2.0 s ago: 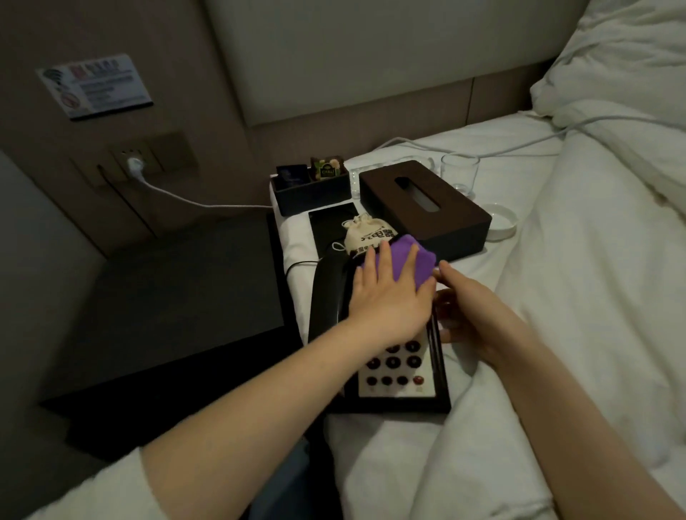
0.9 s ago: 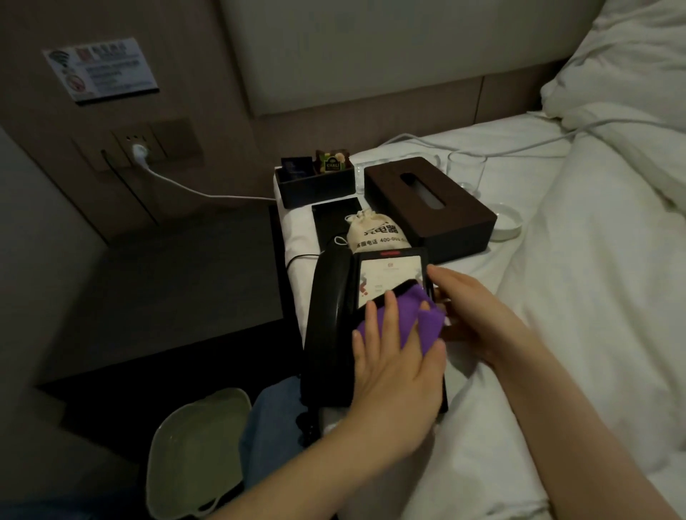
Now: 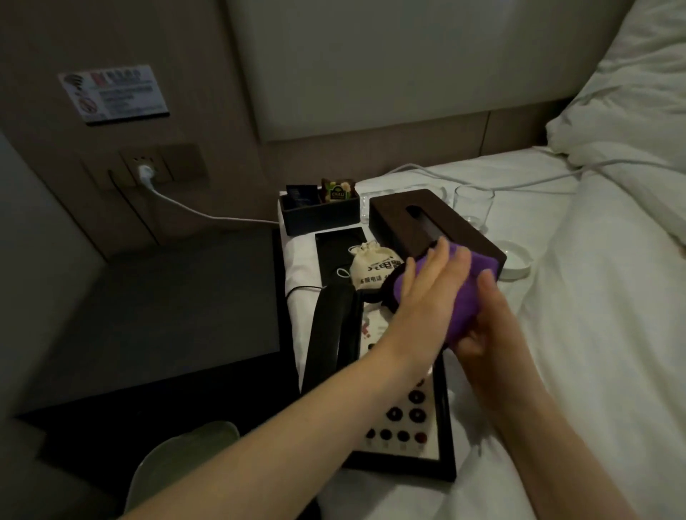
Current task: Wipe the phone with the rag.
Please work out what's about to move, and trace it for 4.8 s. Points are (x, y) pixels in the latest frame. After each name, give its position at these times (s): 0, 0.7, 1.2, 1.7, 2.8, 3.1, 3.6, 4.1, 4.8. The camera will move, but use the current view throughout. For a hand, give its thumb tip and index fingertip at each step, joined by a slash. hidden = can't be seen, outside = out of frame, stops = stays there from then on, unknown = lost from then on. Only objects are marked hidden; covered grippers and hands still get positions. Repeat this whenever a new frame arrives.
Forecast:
purple rag: (456, 287) (457, 288) (334, 284) (324, 285) (338, 279) (318, 326) (326, 294) (305, 425) (314, 450)
black telephone handset: (330, 348) (310, 349) (234, 280) (160, 234) (190, 340) (197, 355) (206, 365) (186, 376) (168, 383)
left hand: (480, 249)/(473, 239) (329, 321)/(319, 274) (287, 284)/(273, 239) (287, 253)/(262, 182) (214, 298)/(230, 282) (216, 312)/(231, 296) (222, 320)/(237, 304) (198, 334)/(226, 320) (177, 336)/(196, 320)
right hand: (469, 272)/(432, 268) (469, 283)/(450, 280) (353, 264)/(323, 259) (341, 242)/(298, 249) (346, 289)/(358, 309) (317, 353)/(321, 330) (328, 316)/(331, 290) (316, 450)/(299, 406) (323, 489)/(310, 418)

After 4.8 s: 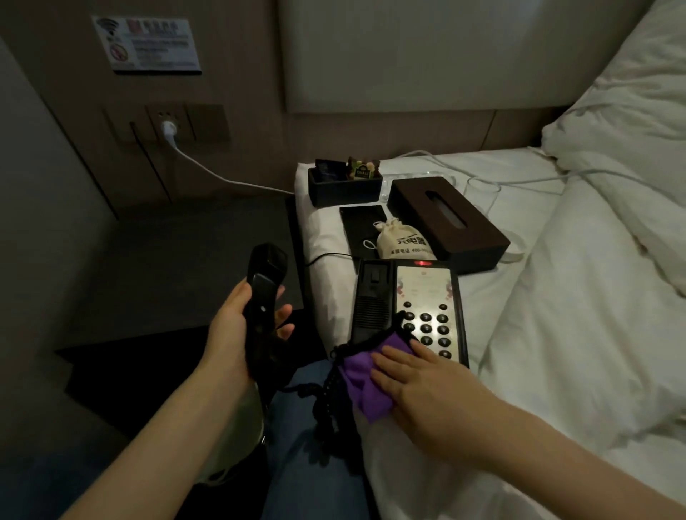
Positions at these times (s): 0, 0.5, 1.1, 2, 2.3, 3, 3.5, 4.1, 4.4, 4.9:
purple rag: (367, 375) (352, 374) (368, 255) (480, 277) (494, 242) (489, 269) (495, 265) (471, 255) (458, 259) (387, 245)
black telephone handset: (263, 316) (276, 319) (310, 337) (309, 334) (319, 327) (378, 302) (373, 307) (391, 318) (410, 312) (410, 312)
left hand: (252, 283)/(262, 272) (265, 287)/(275, 277) (302, 315)/(324, 312) (302, 308)/(327, 309) (315, 303)/(317, 294) (392, 283)/(378, 244) (381, 281)/(364, 258) (407, 280)/(395, 300) (394, 239)/(397, 237) (374, 220)/(371, 205)
right hand: (378, 400)/(360, 354) (357, 393)/(352, 361) (372, 264)/(378, 268) (492, 258)/(485, 269) (516, 233)/(514, 232) (506, 259)/(495, 250) (510, 257)/(501, 248) (487, 254)/(481, 228) (478, 260)/(469, 222) (464, 269)/(467, 235)

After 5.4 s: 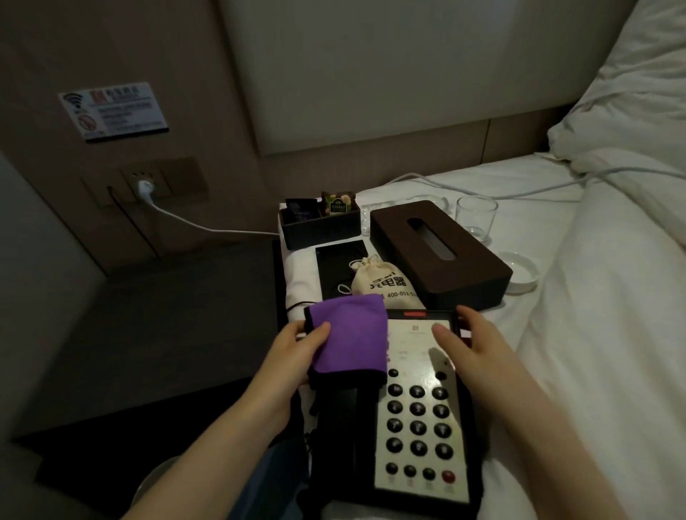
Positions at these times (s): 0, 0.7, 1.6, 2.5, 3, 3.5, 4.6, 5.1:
purple rag: (349, 338) (352, 334) (362, 322) (343, 319) (348, 281) (325, 293) (285, 243) (352, 218)
black telephone base with keypad: (405, 402) (404, 407) (406, 406) (401, 394) (417, 369) (425, 359) (396, 271) (399, 288)
black telephone handset: (341, 413) (341, 413) (341, 413) (334, 401) (346, 371) (343, 377) (340, 338) hidden
left hand: (330, 317)/(328, 314) (338, 285)/(331, 277) (361, 304)/(351, 296) (346, 321)/(345, 328) (355, 284)/(366, 309) (332, 305)/(342, 320) (312, 233)/(337, 242) unknown
right hand: (428, 323)/(452, 298) (446, 304)/(438, 292) (437, 325)/(443, 354) (434, 315)/(420, 318) (458, 301)/(431, 318) (472, 272)/(440, 284) (361, 349)/(353, 304) unknown

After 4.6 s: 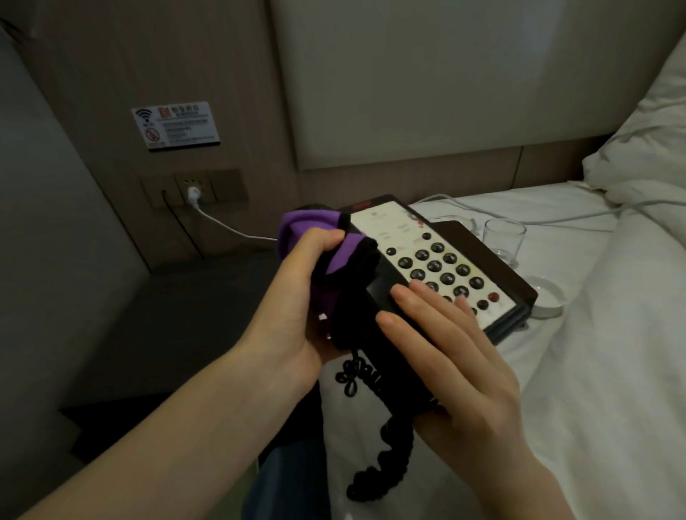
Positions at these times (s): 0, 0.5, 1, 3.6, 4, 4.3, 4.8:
purple rag: (327, 247) (387, 229) (444, 213) (519, 291) (426, 240) (407, 237) (408, 251)
black telephone base with keypad: (423, 279) (424, 297) (425, 310) hidden (433, 321) (429, 315) (433, 312)
black telephone handset: (381, 316) hidden hidden hidden (504, 294) hidden hidden

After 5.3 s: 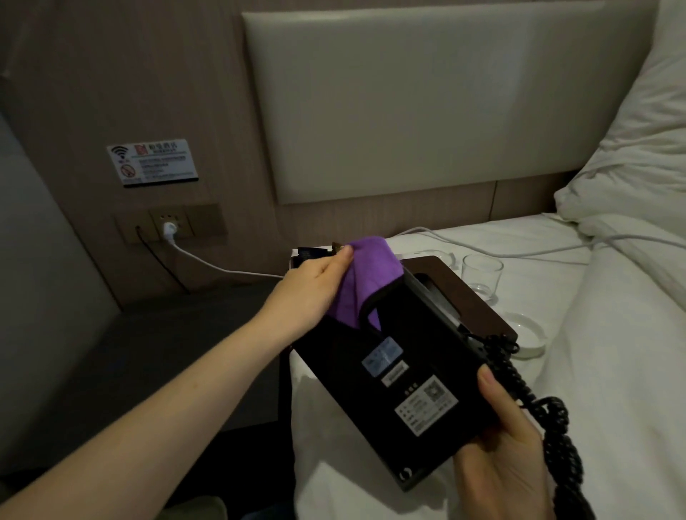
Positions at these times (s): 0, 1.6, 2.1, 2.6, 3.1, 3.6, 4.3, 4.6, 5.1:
purple rag: (364, 280) (294, 292) (279, 295) (261, 298) (302, 314) (328, 358) (361, 392) (381, 424) (415, 371)
black telephone base with keypad: (397, 365) (350, 299) (334, 297) (315, 295) (339, 339) (361, 387) (396, 391) stops
left hand: (351, 244)/(359, 284) (301, 292)/(323, 286) unknown

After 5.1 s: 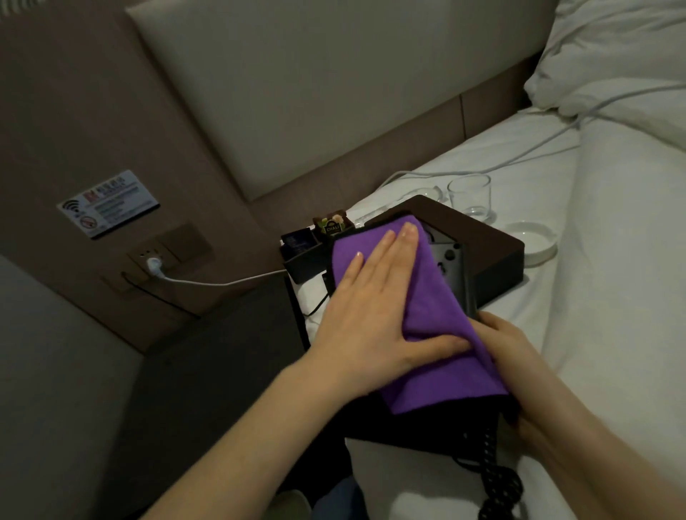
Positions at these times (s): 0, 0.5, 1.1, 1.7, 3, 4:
purple rag: (423, 316) (413, 385) (429, 343) (396, 341) (397, 377) (375, 360)
black telephone base with keypad: (418, 343) (425, 348) (419, 338) (418, 335) (424, 307) (416, 300)
left hand: (469, 342)/(419, 223) (460, 431)/(423, 306) (454, 308)/(441, 241) (366, 278)/(355, 280) (369, 342)/(363, 328) (441, 373)/(410, 336)
right hand: (443, 327)/(441, 317) (435, 326)/(440, 313) (428, 328)/(439, 315) (445, 318)/(447, 306) (457, 303)/(442, 304) (456, 305)/(429, 302)

